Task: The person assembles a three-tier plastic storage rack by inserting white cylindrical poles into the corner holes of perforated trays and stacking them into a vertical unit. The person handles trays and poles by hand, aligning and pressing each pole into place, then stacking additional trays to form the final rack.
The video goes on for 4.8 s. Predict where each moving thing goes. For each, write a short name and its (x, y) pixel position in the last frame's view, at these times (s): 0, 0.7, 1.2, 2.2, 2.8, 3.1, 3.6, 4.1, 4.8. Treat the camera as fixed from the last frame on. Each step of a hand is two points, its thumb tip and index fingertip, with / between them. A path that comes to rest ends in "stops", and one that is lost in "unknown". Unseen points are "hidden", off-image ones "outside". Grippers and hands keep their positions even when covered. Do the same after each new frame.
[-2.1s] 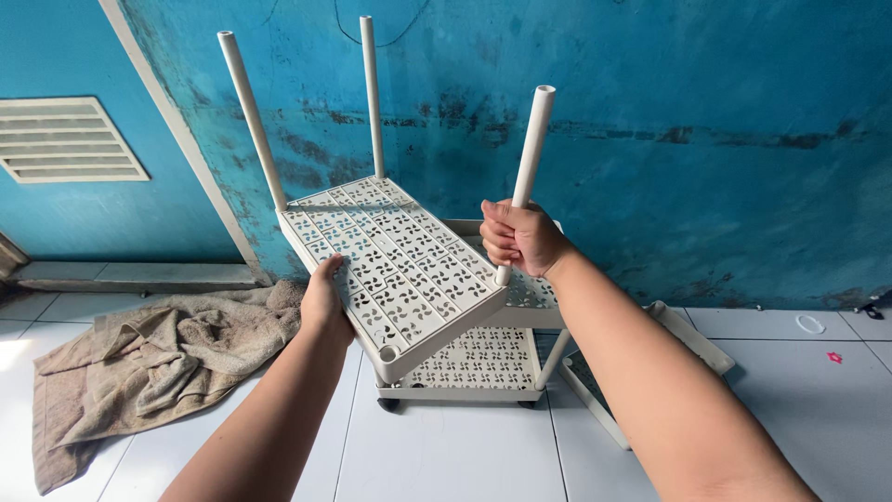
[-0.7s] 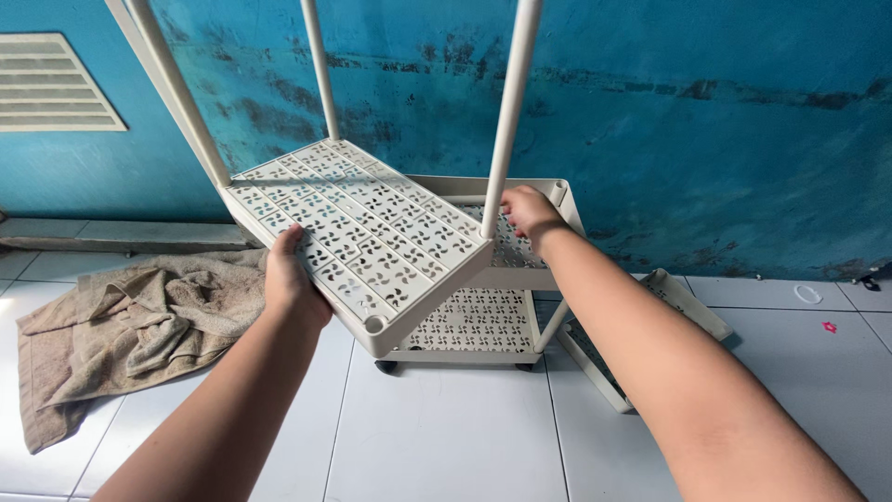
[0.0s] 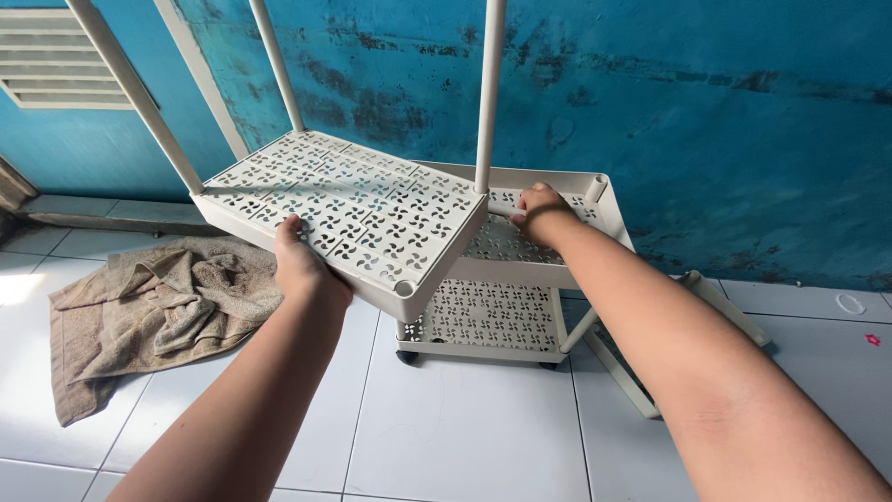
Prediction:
white perforated tray: (341, 212) (365, 202) (363, 199) (358, 173) (337, 188) (306, 183) (259, 134) (254, 95) (196, 89)
white plastic pole: (489, 91) (520, 81) (526, 75) (528, 77) (540, 59) (513, 82) (491, 62) (521, 62) (480, 99)
white plastic pole: (505, 209) (690, 107) (530, 132) (528, 131) (496, 99) (513, 111) (527, 118) (559, 76) (532, 97)
white plastic pole: (135, 92) (161, 106) (185, 99) (187, 77) (158, 43) (131, 24) outside outside outside
white plastic pole: (276, 63) (282, 66) (295, 67) (288, 46) (279, 22) (249, 7) outside outside outside
left hand: (294, 214)/(312, 216) (333, 217)/(358, 233) (338, 209)/(360, 223) (340, 189)/(351, 213) (328, 182)/(340, 198) (308, 178)/(318, 189) (284, 156)/(288, 160) (309, 134)/(351, 146) (281, 126)/(332, 162)
right hand: (515, 220)/(523, 209) (611, 126)/(599, 181) (461, 188)/(483, 231) (468, 180)/(463, 208) (453, 138)/(482, 178) (467, 138)/(492, 180) (476, 128)/(476, 166) (507, 75)/(513, 125) (523, 58)/(515, 132)

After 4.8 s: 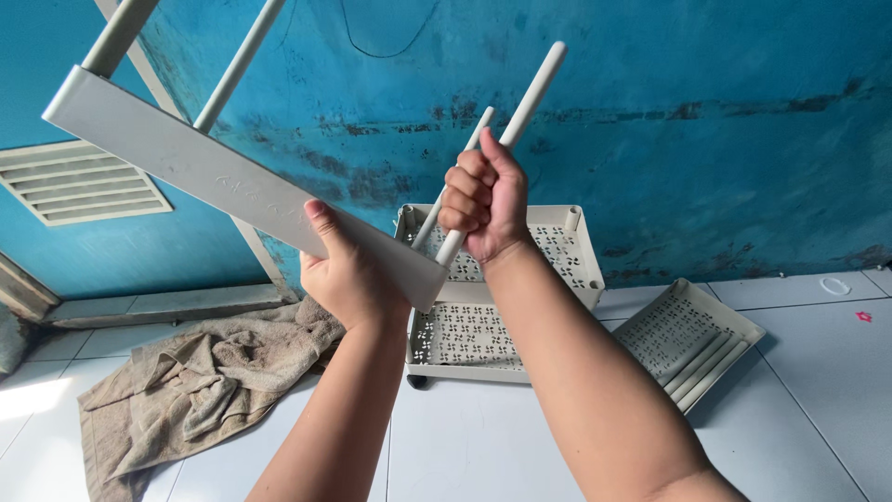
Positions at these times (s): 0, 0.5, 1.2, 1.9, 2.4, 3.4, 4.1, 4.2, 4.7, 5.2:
white perforated tray: (244, 188) (228, 161) (239, 115) (389, 120) (460, 71) (557, 70) (506, 98) (508, 100) (507, 104) (491, 108)
white plastic pole: (461, 160) (428, 159) (389, 176) (405, 179) (415, 182) (427, 150) (401, 204) (404, 205) (408, 202) (397, 207)
white plastic pole: (502, 151) (503, 174) (457, 222) (424, 289) (385, 270) (380, 190) (359, 245) stops
white plastic pole: (120, 35) (166, 23) (396, 77) (566, 116) (627, 212) (673, 230) (656, 226) (656, 225) (655, 233) (649, 232)
white plastic pole: (237, 66) hidden hidden hidden hidden (632, 172) (591, 183) (591, 183) (592, 192) (580, 195)
left hand: (310, 205)/(350, 226) (331, 214)/(351, 228) (368, 198)/(366, 213) (413, 262)/(373, 280) (390, 179)/(293, 133) (398, 264)/(370, 231) (381, 223)/(379, 257) stops
right hand: (489, 123)/(493, 179) (478, 163)/(481, 199) (482, 170)/(555, 117) (528, 119)/(527, 100) (595, 136)/(602, 156) (702, 142)/(719, 177) (676, 153)/(684, 179) (678, 155)/(684, 179) (679, 163)/(681, 194) (617, 215)/(642, 240)

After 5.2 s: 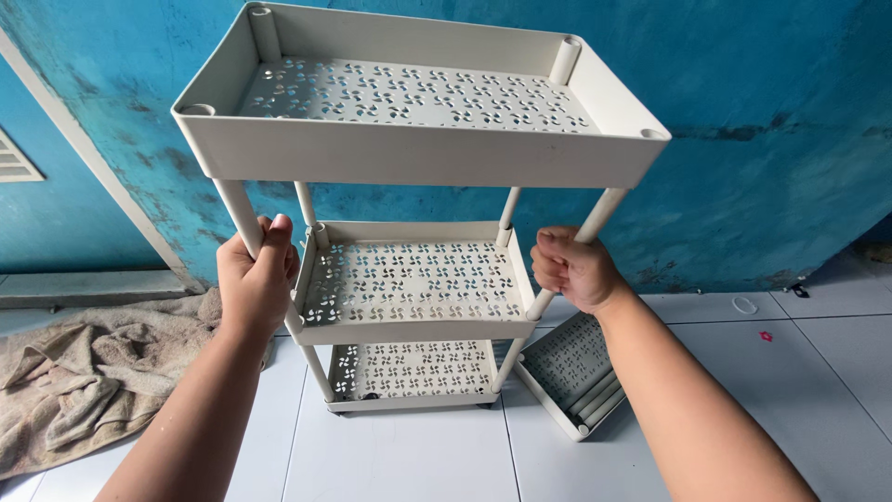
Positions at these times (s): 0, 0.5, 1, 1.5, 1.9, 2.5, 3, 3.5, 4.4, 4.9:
white perforated tray: (418, 100) (405, 108) (447, 93) (456, 95) (453, 96) (463, 98) (463, 96) (422, 110) (340, 122) (336, 128)
white plastic pole: (304, 202) (313, 203) (312, 183) (298, 187) (303, 189) (316, 188) (317, 194) (330, 193) hidden hidden
white plastic pole: (255, 244) (253, 242) (282, 222) (290, 230) (284, 235) (279, 238) (288, 244) (250, 227) (203, 194) (191, 197)
white plastic pole: (576, 251) (567, 252) (580, 249) (572, 248) (571, 244) (583, 238) (585, 234) (567, 281) (451, 339) (454, 332)
white plastic pole: (509, 206) (507, 216) (518, 205) (503, 207) (505, 202) (513, 203) (515, 200) (526, 234) (523, 217) (520, 217)
two-tier wheeled rack base: (414, 328) (414, 328) (414, 328) (414, 328) (414, 328) (414, 328) (414, 328) (415, 333) (397, 334) (386, 328)
left hand: (283, 220)/(276, 255) (278, 219)/(277, 250) (309, 235)/(310, 250) (310, 234)/(314, 254) (311, 238)/(306, 263) (311, 255)/(284, 271) (307, 237)/(313, 254) (275, 232)/(268, 241) (396, 324)/(376, 345) (389, 325)/(374, 342)
right hand: (545, 230)/(568, 258) (544, 232)/(552, 268) (543, 243)/(549, 270) (542, 241)/(552, 272) (540, 238)/(553, 265) (546, 250)/(569, 273) (545, 237)/(564, 260) (507, 295)/(529, 307) (502, 210)/(512, 209) (493, 209)/(514, 237)

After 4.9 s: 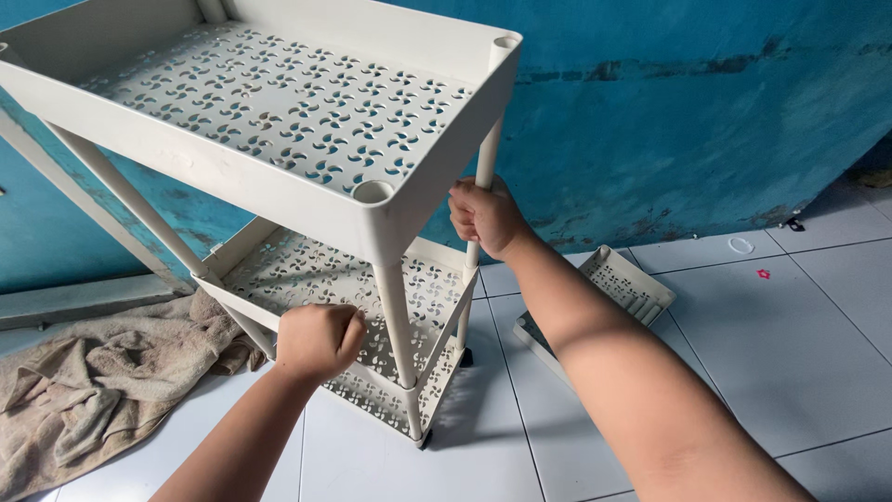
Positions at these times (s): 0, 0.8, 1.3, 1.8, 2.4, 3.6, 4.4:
white perforated tray: (272, 112) (273, 108) (274, 100) (332, 93) (286, 92) (271, 133) (206, 126)
white plastic pole: hidden hidden hidden (244, 173) (127, 197) stops
white plastic pole: (128, 199) (128, 199) (128, 199) (97, 205) (76, 278) stops
white plastic pole: (396, 323) (396, 323) (396, 323) (432, 286) (401, 223) (443, 192) (416, 180)
white plastic pole: (482, 188) (479, 189) (478, 183) (473, 208) (364, 151) stops
two-tier wheeled rack base: (355, 318) (346, 318) (342, 308) (333, 323) (314, 299) (316, 312) (288, 319)
left hand: (358, 314)/(345, 333) (361, 315)/(356, 327) (365, 311)/(361, 329) (375, 304)/(370, 323) (385, 277)/(374, 283) (415, 293)/(404, 288) (291, 409)/(278, 395)
right hand: (452, 182)/(477, 211) (454, 179)/(466, 206) (452, 177)/(471, 206) (470, 169)/(477, 172) (450, 218)/(438, 199) (439, 171)/(440, 199) (283, 289)/(307, 248)

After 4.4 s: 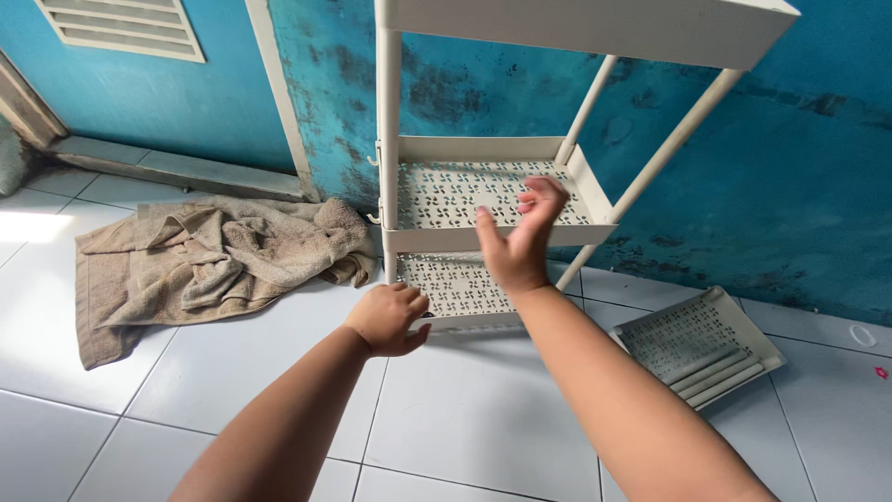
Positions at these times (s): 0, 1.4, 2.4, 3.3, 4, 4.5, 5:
white perforated tray: (578, 28) (578, 28) (578, 28) (673, 66) (656, 55) (600, 37) (569, 44)
white plastic pole: (386, 85) (386, 85) (386, 85) (439, 110) (439, 103) (427, 98) (424, 94)
white plastic pole: (389, 125) (394, 131) (409, 145) (552, 222) (572, 221) stops
white plastic pole: (673, 144) (673, 144) (673, 144) (700, 152) (682, 157) (636, 182) hidden
white plastic pole: (587, 106) (587, 106) (587, 106) (574, 122) (566, 121) (555, 114) (555, 114)
two-tier wheeled rack base: (481, 240) (474, 229) (469, 240) (494, 262) (488, 266) (478, 259) (474, 248)
left hand: (424, 325)/(416, 309) (431, 254)/(425, 249) (439, 278)/(438, 257) (418, 238)/(403, 217) (440, 219)/(427, 204) (441, 220)/(430, 212) (438, 218)/(431, 211)
right hand: (484, 212)/(529, 181) (376, 131)/(381, 162) (385, 169)/(411, 180) (497, 307)/(487, 274) (443, 174)/(448, 143) (404, 97)/(421, 131) (400, 112)/(421, 137)

